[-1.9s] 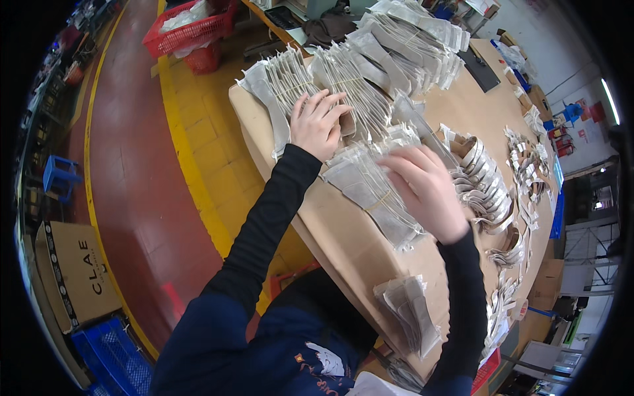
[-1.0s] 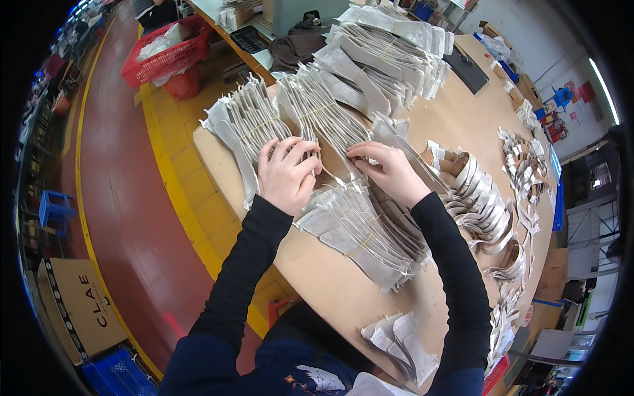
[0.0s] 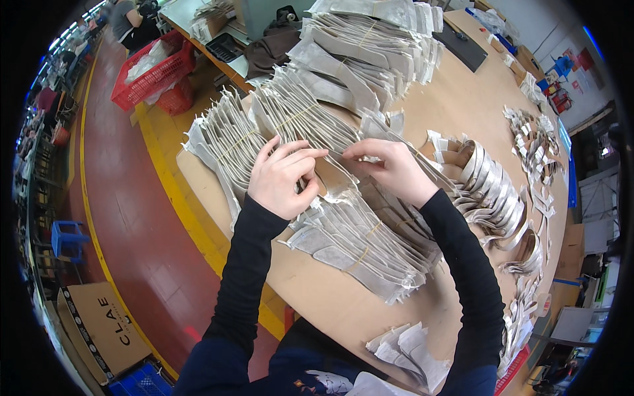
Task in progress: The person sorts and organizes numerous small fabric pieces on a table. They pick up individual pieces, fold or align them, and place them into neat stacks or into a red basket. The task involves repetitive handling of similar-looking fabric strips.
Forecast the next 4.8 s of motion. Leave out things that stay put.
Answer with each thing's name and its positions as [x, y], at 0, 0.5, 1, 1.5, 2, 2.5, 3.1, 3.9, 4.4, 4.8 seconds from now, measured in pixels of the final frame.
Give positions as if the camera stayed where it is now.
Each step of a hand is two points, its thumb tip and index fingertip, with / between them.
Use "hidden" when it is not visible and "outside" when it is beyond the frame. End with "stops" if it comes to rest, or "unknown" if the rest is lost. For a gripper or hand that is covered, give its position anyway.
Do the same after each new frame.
fanned bundle of grey fabric pieces: [303, 119] [302, 119] [302, 120] [308, 120] [309, 119] [308, 118] [306, 117] [306, 116] [303, 114] [317, 118]
left hand: [308, 180]/[301, 181] [305, 182]/[309, 178] [304, 181]/[329, 152] [331, 171]/[314, 169] [330, 169]/[332, 143] [310, 159]/[314, 157] [312, 160]/[326, 144] [312, 160]/[331, 133] [311, 157]/[326, 141] [297, 152]/[316, 137]
right hand: [360, 166]/[347, 156] [368, 160]/[348, 154] [447, 216]/[437, 209] [453, 250]/[447, 244] [449, 252]/[445, 245] [447, 251]/[443, 246] [448, 250]/[443, 244] [448, 250]/[443, 244] [450, 249]/[445, 242] [457, 238]/[453, 231]

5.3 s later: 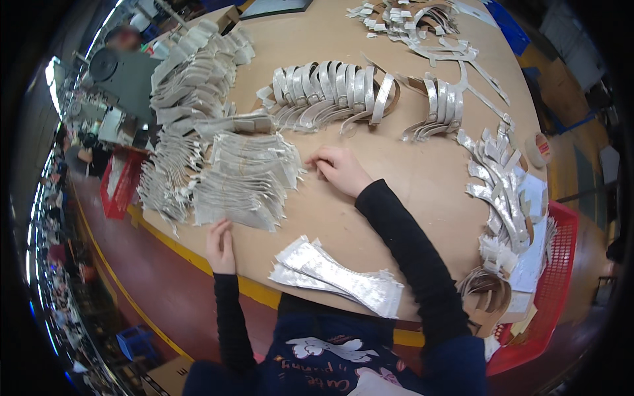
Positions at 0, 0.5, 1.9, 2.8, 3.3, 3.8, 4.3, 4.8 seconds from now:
banded bundle of silver fabric pieces: hidden hidden hidden hidden [538, 243] [539, 237] [542, 241] [551, 243]
loose silver fabric strip: hidden hidden hidden [579, 294] [559, 256] [563, 258] stops
left hand: [227, 233]/[227, 225] [230, 231]/[231, 229] [237, 231]/[238, 228] [245, 190]/[242, 189] [340, 188]/[322, 190] [368, 201]/[349, 199] stops
right hand: [320, 164]/[310, 164] [326, 153]/[317, 153] [334, 152]/[326, 153] [568, 188]/[572, 163] [551, 254]/[559, 252] [522, 223]/[545, 219] [514, 221]/[535, 210] [529, 229]/[553, 226]

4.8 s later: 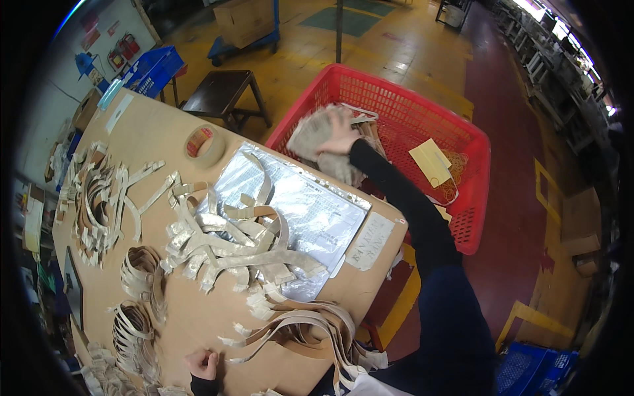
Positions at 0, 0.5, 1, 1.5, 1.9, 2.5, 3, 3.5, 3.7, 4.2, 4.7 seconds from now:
banded bundle of silver fabric pieces: [325, 145] [406, 147] [417, 155] [418, 183] [428, 177] stops
banded bundle of silver fabric pieces: hidden [338, 141] [338, 141] [338, 141] [338, 141] [333, 139] [350, 134] [367, 138] [389, 151] [402, 192] [400, 196]
right hand: [317, 151]/[329, 109] [419, 137]/[407, 117] [420, 167]/[427, 126] [415, 198]/[419, 159] [405, 141]/[408, 127] [323, 159]/[332, 123] [353, 152]/[355, 112] [379, 164]/[383, 114] [402, 180]/[408, 134] [401, 217]/[397, 187] [395, 213]/[397, 180]

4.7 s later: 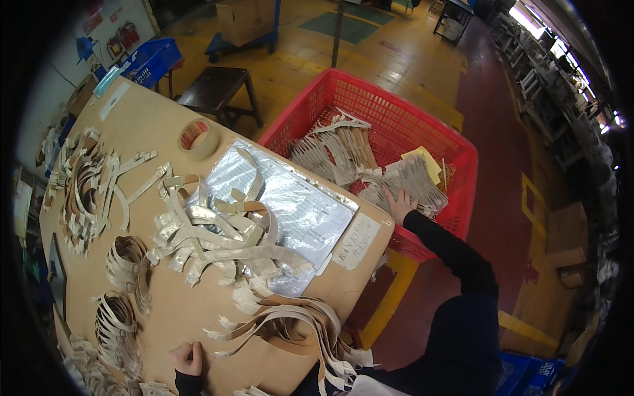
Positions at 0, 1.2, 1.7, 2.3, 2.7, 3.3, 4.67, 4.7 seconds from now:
banded bundle of silver fabric pieces: [387, 200] [394, 186] [394, 186] [394, 186] [394, 186] [394, 186] hidden hidden
banded bundle of silver fabric pieces: [319, 160] [311, 159] [310, 160] [309, 157] [313, 165] [310, 168] [130, 256] [119, 275]
right hand: [381, 218]/[385, 185] [306, 174]/[296, 163] [307, 176]/[299, 166] [305, 168]/[307, 150] [301, 176]/[311, 170] [299, 178]/[302, 173] [219, 74]/[171, 112] [201, 85]/[159, 127]

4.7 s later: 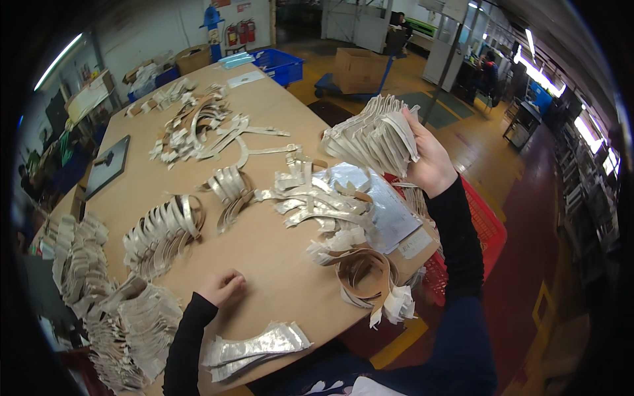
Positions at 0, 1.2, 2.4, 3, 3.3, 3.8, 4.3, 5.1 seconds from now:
banded bundle of silver fabric pieces: [373, 140] [192, 240] [115, 324] [116, 321] [115, 321] [119, 317] [206, 268] [243, 275]
left hand: [240, 278]/[242, 281] [241, 308]/[235, 252] [132, 357]/[113, 295] [135, 361]/[116, 292] [133, 361]/[111, 285] [134, 355]/[99, 267] [207, 312]/[173, 244] [260, 302]/[239, 253]
right hand: [407, 109]/[382, 112] [220, 308]/[209, 234] [344, 168]/[333, 136] [340, 181]/[330, 146] [341, 184]/[329, 149] [351, 185]/[338, 149] [345, 196]/[328, 154] [260, 295]/[230, 252]

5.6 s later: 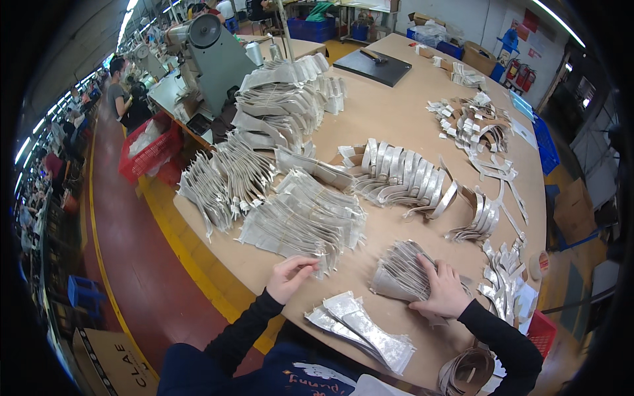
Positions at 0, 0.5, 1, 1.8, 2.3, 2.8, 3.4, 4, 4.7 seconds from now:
banded bundle of silver fabric pieces: [414, 278] [473, 243] [575, 331] [509, 339] stops
left hand: [313, 271]/[320, 262] [311, 275]/[315, 272] [291, 253]/[294, 255] [342, 234]/[340, 237] [342, 231]/[338, 236] [346, 229]/[341, 234] [354, 224]/[348, 229] [351, 223]/[345, 229] [347, 221]/[339, 229]
right hand: [413, 308]/[421, 259] [481, 278]/[496, 234] [563, 335]/[585, 334] [499, 333]/[507, 334] [501, 345]/[512, 359] [499, 351]/[521, 347] [512, 354]/[516, 358] [512, 352]/[503, 353] [506, 348]/[506, 355]

